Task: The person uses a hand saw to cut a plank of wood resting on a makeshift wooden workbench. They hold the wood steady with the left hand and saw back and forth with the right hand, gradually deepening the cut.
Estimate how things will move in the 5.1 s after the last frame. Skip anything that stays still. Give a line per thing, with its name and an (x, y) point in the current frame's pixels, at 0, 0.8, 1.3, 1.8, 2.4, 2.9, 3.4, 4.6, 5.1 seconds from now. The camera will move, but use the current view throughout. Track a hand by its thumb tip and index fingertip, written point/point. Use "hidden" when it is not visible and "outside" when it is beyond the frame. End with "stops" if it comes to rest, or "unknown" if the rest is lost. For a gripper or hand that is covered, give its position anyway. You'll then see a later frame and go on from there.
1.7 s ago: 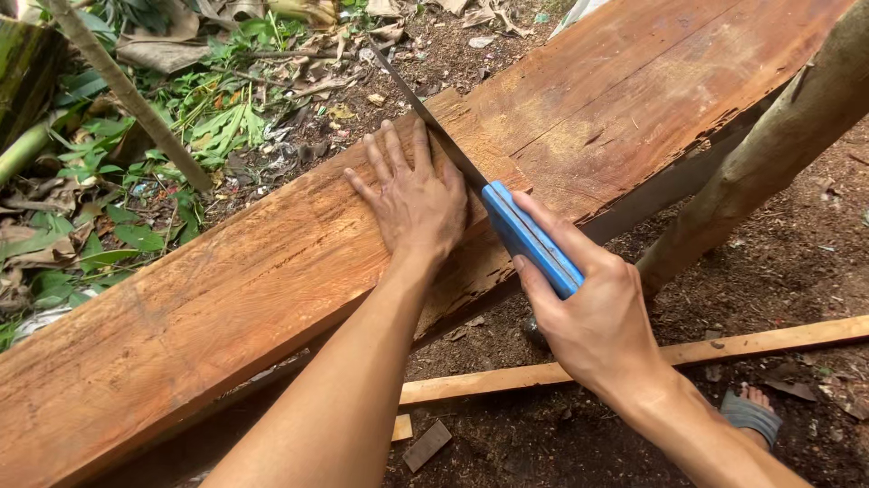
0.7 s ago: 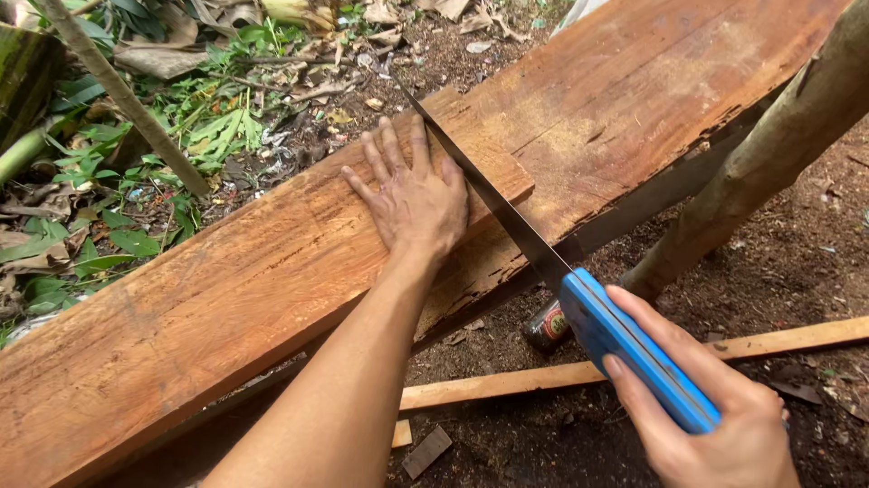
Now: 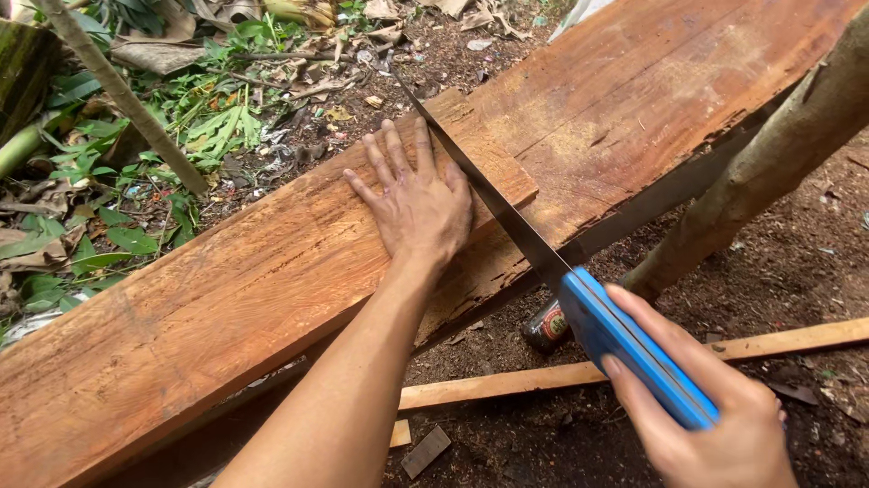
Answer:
hand saw with blue handle: (554, 271) (498, 191) (491, 177) (482, 191) (489, 187) (492, 154) (490, 176) (496, 179) (498, 177)
left hand: (452, 160)/(414, 117) (447, 170)/(410, 125) (398, 205)/(369, 155) (399, 208)/(368, 156) (403, 202)/(370, 153) (396, 202)/(362, 154) (400, 200)/(372, 149) (393, 194)/(365, 150) (398, 193)/(377, 147)
right hand: (609, 368)/(615, 288) (534, 261)/(539, 189) (535, 257)/(534, 187) (521, 269)/(526, 196) (526, 259)/(527, 188) (534, 228)/(531, 158) (525, 257)/(530, 178) (531, 244)/(538, 168) (531, 237)/(537, 159)

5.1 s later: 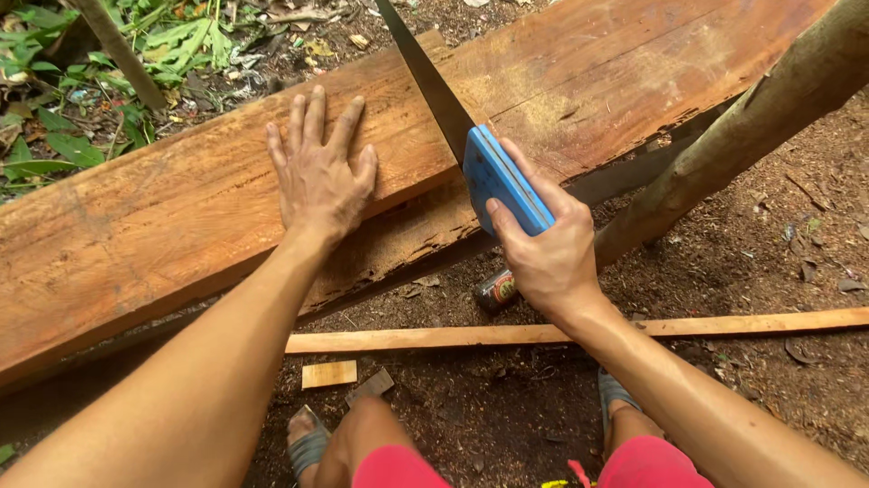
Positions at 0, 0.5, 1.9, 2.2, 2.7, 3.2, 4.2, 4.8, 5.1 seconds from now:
hand saw with blue handle: (466, 140) (465, 122) (470, 112) (461, 109) (484, 148) (465, 120) stops
left hand: (371, 147)/(355, 97) (375, 147)/(359, 96) (418, 193)/(373, 78) (416, 185)/(367, 72) (414, 188)/(368, 77) (414, 184)/(367, 76) (420, 188)/(374, 75) (428, 180)/(375, 77) (427, 176)/(368, 92)
right hand: (488, 200)/(503, 128) (493, 193)/(509, 125) (479, 180)/(498, 110) (488, 180)/(494, 134) (515, 218)/(525, 170) (498, 194)/(499, 148) (495, 211)/(508, 158) (491, 192)/(504, 120) (493, 200)/(503, 121)

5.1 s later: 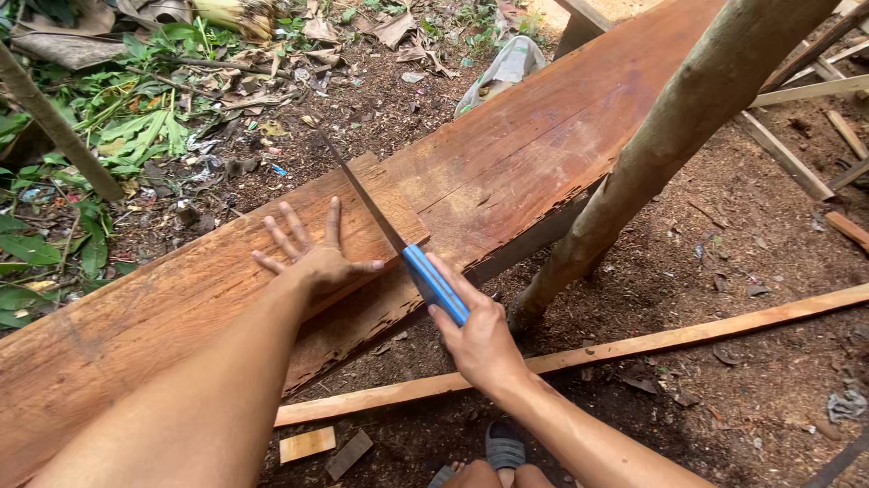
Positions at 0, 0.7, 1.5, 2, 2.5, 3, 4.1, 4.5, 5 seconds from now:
hand saw with blue handle: (402, 249) (402, 240) (408, 271) (406, 272) (402, 273) (404, 264) (418, 290) (417, 292) (406, 269)
left hand: (384, 267)/(327, 200) (384, 257)/(326, 193) (395, 262)/(331, 198) (393, 261)/(332, 195) (388, 259)/(325, 193) (384, 252)/(320, 190) (375, 248)/(311, 192) (373, 240)/(307, 168) (382, 248)/(324, 163)
right hand: (431, 308)/(431, 248) (433, 297)/(435, 253) (437, 310)/(438, 265) (434, 317)/(434, 269) (427, 314)/(424, 265) (437, 316)/(433, 265) (447, 343)/(449, 283) (452, 355)/(453, 294) (434, 328)/(434, 271)

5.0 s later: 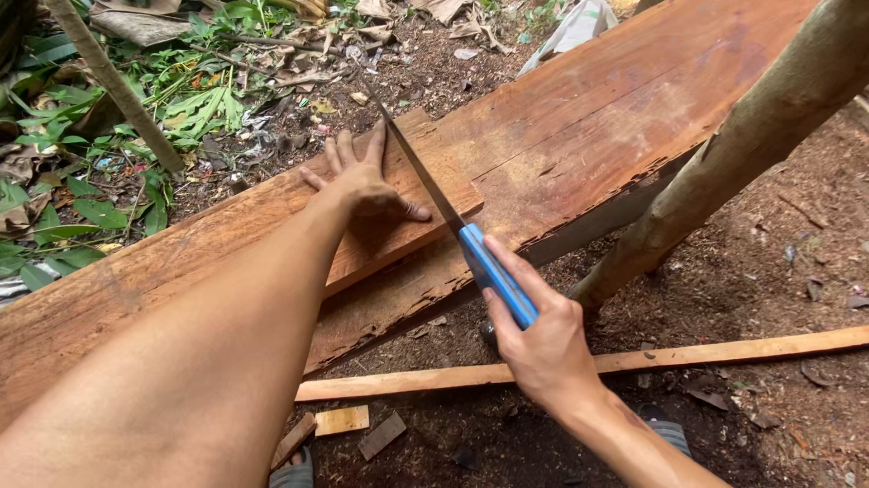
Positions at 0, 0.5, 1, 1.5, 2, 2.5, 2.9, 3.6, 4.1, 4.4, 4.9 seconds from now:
hand saw with blue handle: (460, 229) (504, 294) (481, 258) (506, 285) (507, 289) (513, 288) (461, 222) (454, 211) (458, 222) (497, 276) (478, 261)
right hand: (490, 299)/(493, 234) (541, 372)/(550, 313) (510, 330)/(516, 271) (538, 356)/(546, 297) (545, 365)/(553, 295) (548, 363)/(559, 302) (496, 288)/(502, 230) (484, 277)/(493, 218) (493, 292)/(498, 233) (536, 350)/(544, 289) (510, 332)/(518, 276)

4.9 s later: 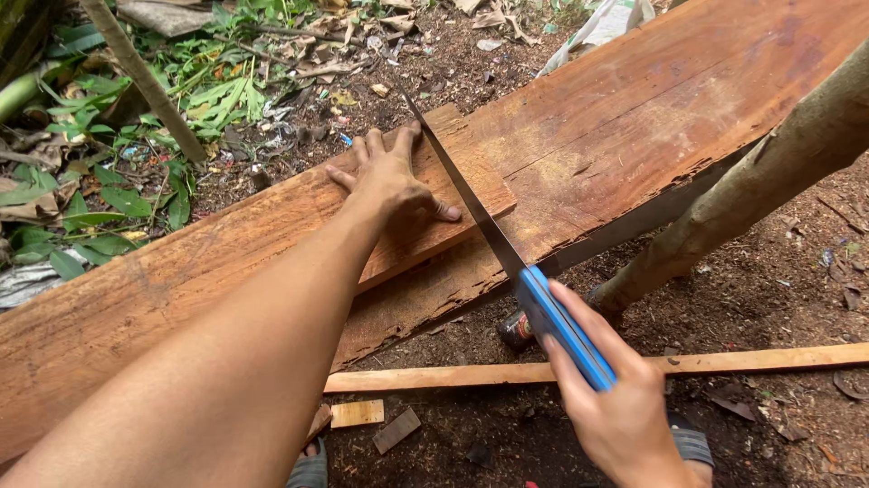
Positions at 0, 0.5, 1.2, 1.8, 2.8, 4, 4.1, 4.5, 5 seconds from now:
hand saw with blue handle: (516, 268) (501, 241) (494, 229) (496, 236) (503, 245) (499, 261) (511, 259) (493, 257) (483, 243)
left hand: (454, 218)/(413, 124) (455, 212)/(410, 124) (457, 207)/(409, 125) (453, 207)/(411, 121) (450, 212)/(405, 124) (446, 209)/(414, 139) (442, 217)/(409, 149) (431, 203)/(406, 138) (450, 220)/(407, 138)
right hand: (550, 345)/(559, 285) (536, 314)/(551, 268) (523, 287)/(526, 219) (526, 314)/(535, 257) (538, 313)/(548, 255) (531, 321)/(543, 265) (541, 324)/(559, 272) (525, 324)/(540, 268) (514, 303)/(526, 248)

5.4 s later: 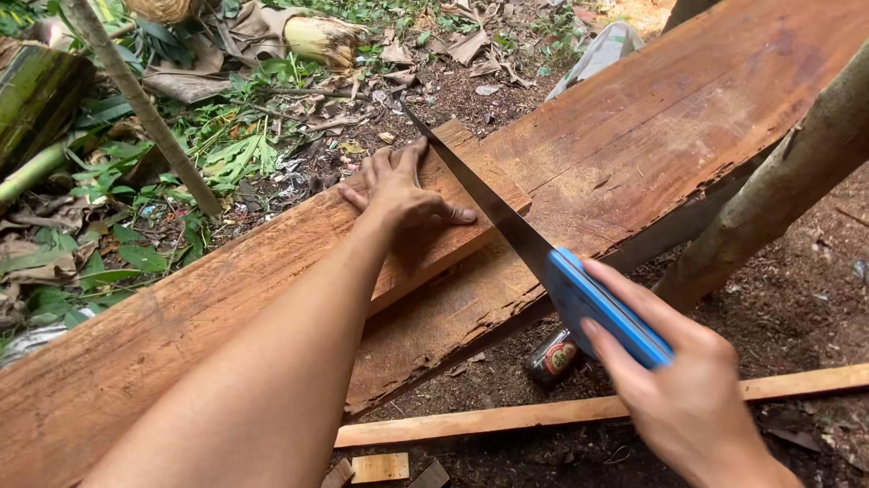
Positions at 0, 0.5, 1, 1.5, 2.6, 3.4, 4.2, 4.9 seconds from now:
hand saw with blue handle: (542, 259) (508, 221) (514, 233) (546, 273) (525, 245) (545, 272) (505, 216) (553, 268)
left hand: (474, 219)/(418, 143) (471, 221)/(417, 143) (471, 223)/(417, 144) (472, 223)/(415, 144) (469, 218)/(412, 140) (468, 223)/(412, 148) (413, 143)/(384, 117) (414, 144)/(377, 132)
right hand: (586, 328)/(589, 258) (549, 291)/(552, 235) (559, 299)/(564, 236) (587, 343)/(594, 273) (567, 313)/(572, 247) (588, 340)/(595, 273) (542, 300)/(547, 228) (598, 342)/(598, 291)

